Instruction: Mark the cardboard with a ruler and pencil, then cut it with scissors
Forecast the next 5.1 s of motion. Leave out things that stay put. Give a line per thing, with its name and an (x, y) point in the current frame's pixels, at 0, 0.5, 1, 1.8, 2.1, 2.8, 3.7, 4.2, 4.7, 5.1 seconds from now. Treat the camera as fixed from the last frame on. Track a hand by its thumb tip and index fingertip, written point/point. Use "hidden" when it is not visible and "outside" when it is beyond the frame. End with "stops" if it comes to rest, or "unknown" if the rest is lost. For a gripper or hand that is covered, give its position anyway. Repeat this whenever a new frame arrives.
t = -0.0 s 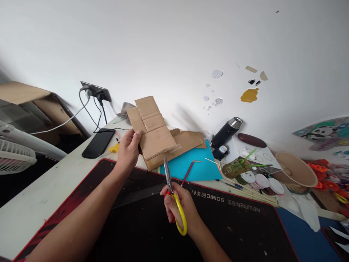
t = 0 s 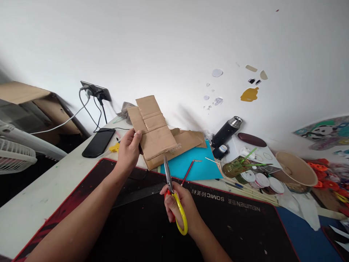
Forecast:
brown creased cardboard piece: (152, 128) (153, 129) (148, 126) (153, 130) (155, 131) (156, 130) (158, 133) (165, 138) stops
left hand: (142, 130)/(146, 131) (143, 131)/(147, 133) (137, 129)/(143, 130) (143, 132)/(147, 130) (146, 133)/(149, 132) (147, 135)/(150, 132) (150, 136)/(152, 135) (157, 141)/(159, 138) stops
right hand: (163, 195)/(161, 195) (162, 210)/(161, 202) (168, 190)/(159, 187) (159, 202)/(158, 194) (157, 205)/(157, 196) (158, 210)/(156, 195) (157, 206)/(155, 194) (155, 199)/(155, 193) (157, 197)/(157, 193) (157, 195)/(159, 198)

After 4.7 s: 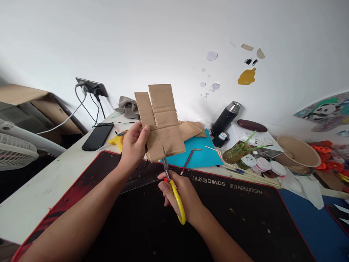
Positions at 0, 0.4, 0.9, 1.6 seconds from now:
right hand: (156, 181)/(157, 180) (157, 179)/(159, 184) (158, 178)/(162, 186) (161, 176)/(165, 187)

